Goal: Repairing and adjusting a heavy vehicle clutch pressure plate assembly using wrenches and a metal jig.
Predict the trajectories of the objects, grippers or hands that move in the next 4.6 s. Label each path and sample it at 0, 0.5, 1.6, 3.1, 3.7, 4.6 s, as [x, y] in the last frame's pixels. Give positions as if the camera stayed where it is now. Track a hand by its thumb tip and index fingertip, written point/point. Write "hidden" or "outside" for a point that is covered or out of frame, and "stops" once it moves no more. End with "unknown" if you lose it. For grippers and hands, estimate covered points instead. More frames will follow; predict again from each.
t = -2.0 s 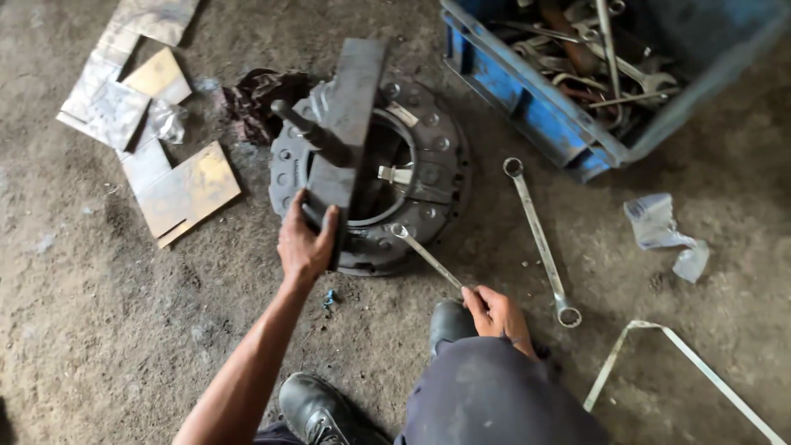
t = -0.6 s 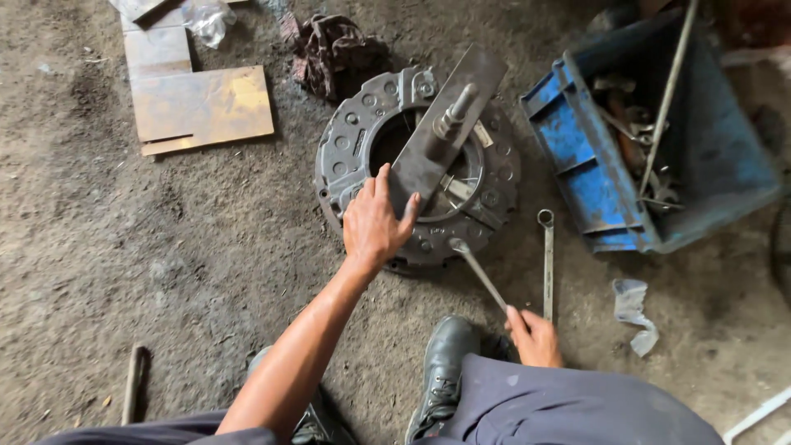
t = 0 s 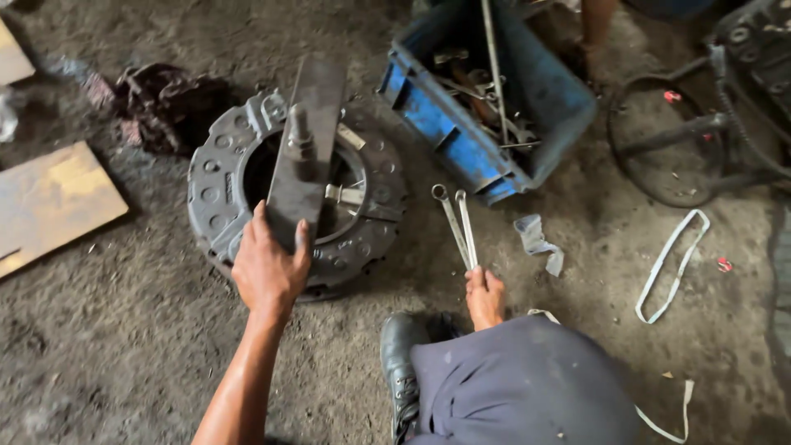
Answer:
large double-ended ring wrench: [461, 245] [461, 245] [389, 200] [372, 232] [406, 207] [438, 167]
jig hex nut: [300, 143] [300, 143] [300, 143] [281, 131] [287, 143] [317, 158]
left hand: [304, 224]/[256, 201] [304, 222]/[257, 201] [300, 224]/[249, 207] [310, 245]/[245, 198] [316, 253]/[249, 206] [313, 257]/[250, 210]
right hand: [478, 269]/[467, 278] [500, 184]/[512, 178] [390, 194]/[382, 195] [360, 262]/[364, 259] [420, 259]/[393, 228] [562, 126]/[547, 154]

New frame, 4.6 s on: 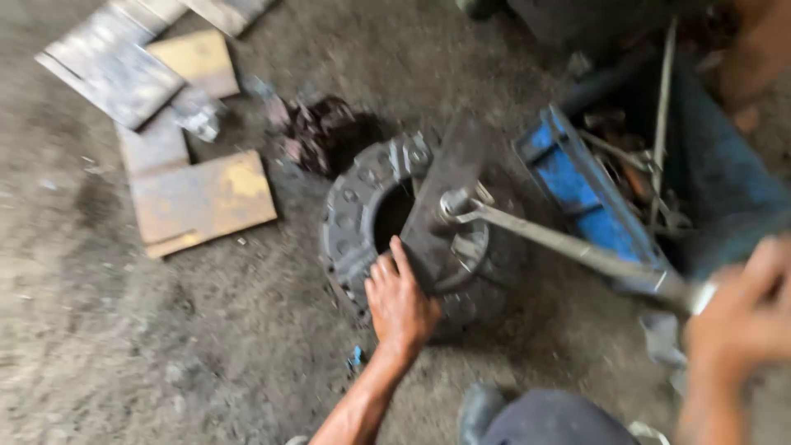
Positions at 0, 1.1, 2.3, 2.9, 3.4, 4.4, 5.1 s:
large double-ended ring wrench: [581, 252] [524, 117] [420, 85] [342, 189] [331, 204] [564, 299] [521, 68]
jig hex nut: [455, 205] [463, 199] [471, 218] [467, 160] [464, 160] [463, 188] [470, 179]
left hand: [428, 299]/[388, 239] [441, 291]/[389, 235] [473, 122]/[444, 112] [473, 109]/[436, 85] [433, 256]/[400, 219] [449, 307]/[396, 247] [466, 301]/[397, 246]
right hand: [762, 261]/[728, 283] outside outside [173, 234]/[200, 231] [138, 248]/[195, 251] [654, 403]/[657, 402] outside

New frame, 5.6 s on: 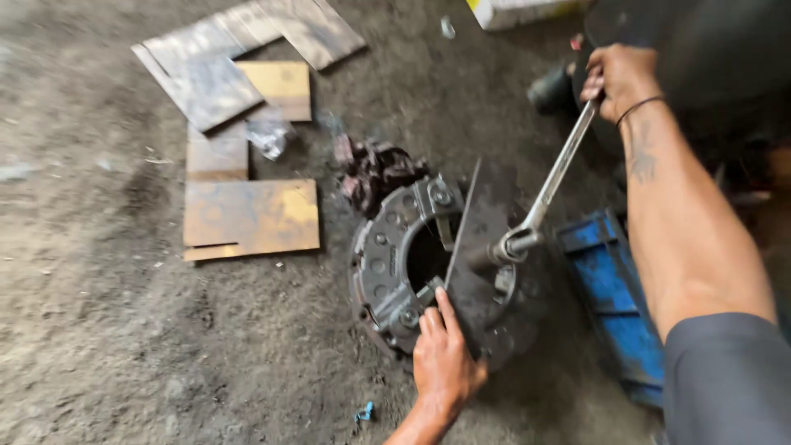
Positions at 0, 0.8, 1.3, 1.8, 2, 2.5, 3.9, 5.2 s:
large double-ended ring wrench: [564, 161] [602, 344] [620, 199] [524, 305] [472, 362] [620, 198] [686, 286] [660, 265]
small clear plastic bag: [268, 133] [268, 133] [268, 133] [268, 133] [268, 133] [268, 133] [268, 133] [590, 158]
jig hex nut: [512, 247] [531, 246] [515, 226] [512, 239] [510, 245] [509, 220] [558, 251] [558, 251]
left hand: [479, 354]/[430, 287] [486, 341]/[434, 274] [487, 347]/[434, 278] [478, 350]/[444, 295] [460, 340]/[431, 279] [486, 349]/[432, 284] [329, 194]/[309, 180] [527, 149]/[526, 137]
right hand: [590, 52]/[600, 57] outside [739, 147]/[722, 142] [271, 201]/[279, 196] outside [705, 128]/[698, 130] [590, 182]/[589, 196] [568, 177]/[615, 121]

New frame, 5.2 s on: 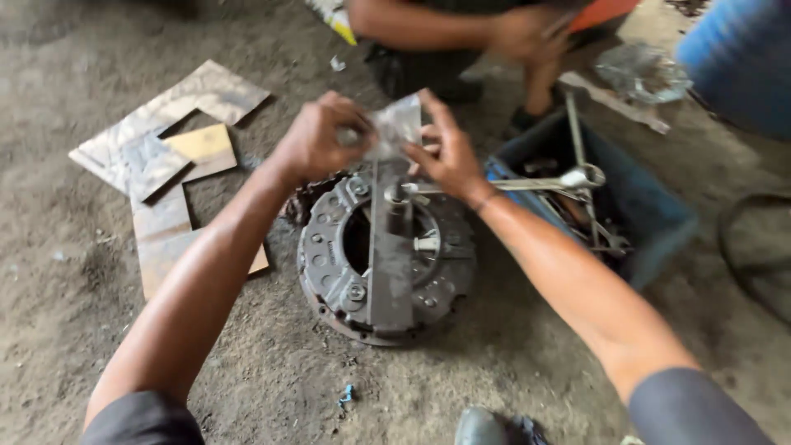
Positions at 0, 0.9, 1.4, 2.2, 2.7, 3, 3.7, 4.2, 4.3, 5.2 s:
large double-ended ring wrench: [501, 185] [501, 185] [478, 213] [347, 122] [491, 180] [343, 139] [411, 142] [484, 257] [488, 178] [346, 140]
small clear plastic bag: [393, 127] [653, 123] hidden hidden hidden hidden hidden hidden hidden hidden
jig hex nut: [397, 194] [397, 194] [381, 226] [401, 197] [396, 213] [389, 203] [392, 216] [386, 224] [396, 211] [384, 217]
left hand: [365, 140]/[363, 132] [323, 340]/[329, 296] [357, 393]/[378, 334] outside/[352, 387] outside outside outside outside outside outside
right hand: [404, 150]/[420, 100] [585, 152]/[588, 134] [522, 214]/[535, 206] [332, 129]/[341, 125] [478, 208]/[500, 201] [310, 162]/[348, 141] [392, 150]/[417, 153] [439, 278]/[450, 262] [443, 196]/[451, 188] [327, 182]/[348, 135]

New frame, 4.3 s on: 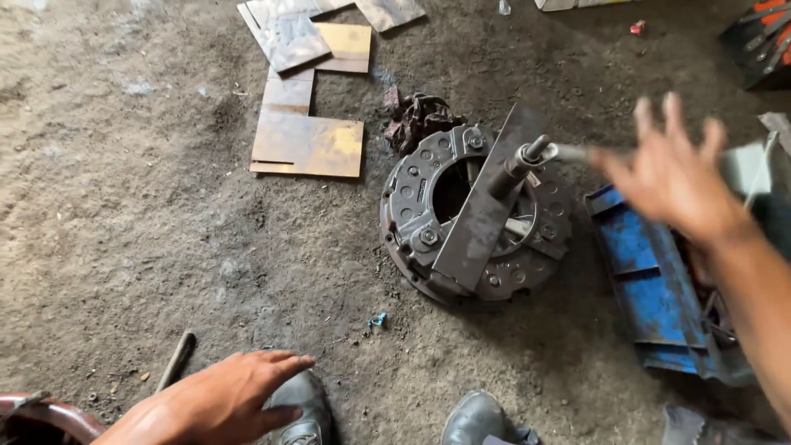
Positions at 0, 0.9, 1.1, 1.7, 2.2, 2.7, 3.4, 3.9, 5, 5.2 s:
large double-ended ring wrench: [643, 163] [508, 70] [383, 185] [396, 134] [500, 69] [626, 141] [625, 127] [578, 267] [446, 82] [455, 270]
jig hex nut: [526, 157] [504, 163] [505, 156] [503, 158] [502, 160] [522, 164] [522, 159] [518, 160] stops
left hand: [290, 420]/[314, 361] [312, 383]/[328, 333] [324, 379]/[336, 332] [331, 377]/[345, 327] [330, 382]/[343, 333] [320, 392]/[336, 345] [327, 388]/[342, 338] [323, 402]/[341, 356] [367, 390]/[380, 343] [369, 394]/[383, 349]
right hand: [585, 161]/[592, 161] [475, 101]/[515, 64] [419, 192]/[440, 133] [422, 170]/[447, 121] [481, 103]/[510, 55] [567, 143]/[571, 148] [582, 124]/[603, 133] [552, 234]/[542, 232] [440, 127]/[479, 66] [481, 247]/[487, 204]

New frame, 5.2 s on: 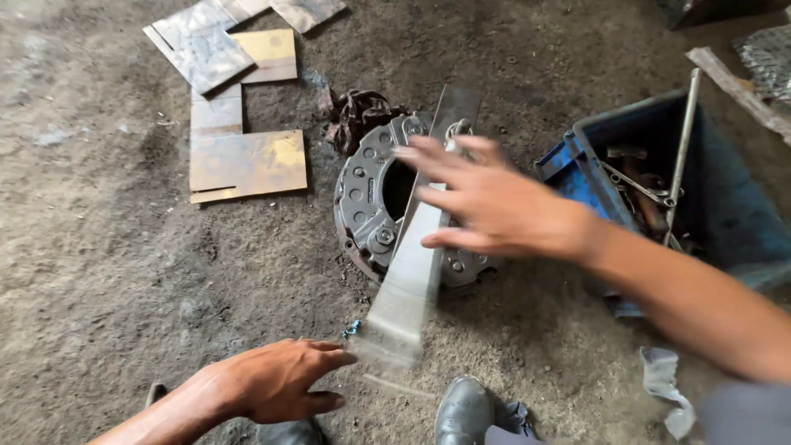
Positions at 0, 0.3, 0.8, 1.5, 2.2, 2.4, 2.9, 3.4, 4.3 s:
large double-ended ring wrench: [418, 260] [541, 66] [540, 219] [358, 185] [437, 197] [540, 241] [509, 43] [354, 112] [524, 328]
jig hex nut: [459, 136] [474, 138] [463, 133] [468, 133] [471, 126] [489, 134] [487, 130] [484, 130] [478, 129]
left hand: [339, 404]/[353, 354] [342, 402]/[356, 353] [346, 368]/[358, 316] [310, 276]/[288, 279] [395, 314]/[397, 308] [446, 393]/[477, 347] [423, 284]/[435, 248] [419, 173]/[424, 144] [482, 141]/[476, 115]
right hand: [430, 234]/[433, 188] [503, 76]/[501, 29] [505, 216]/[504, 218] [429, 211]/[434, 190] [405, 235]/[410, 203] [506, 212]/[535, 163] [505, 68]/[509, 25] [396, 111]/[401, 114] [517, 239]/[529, 237]

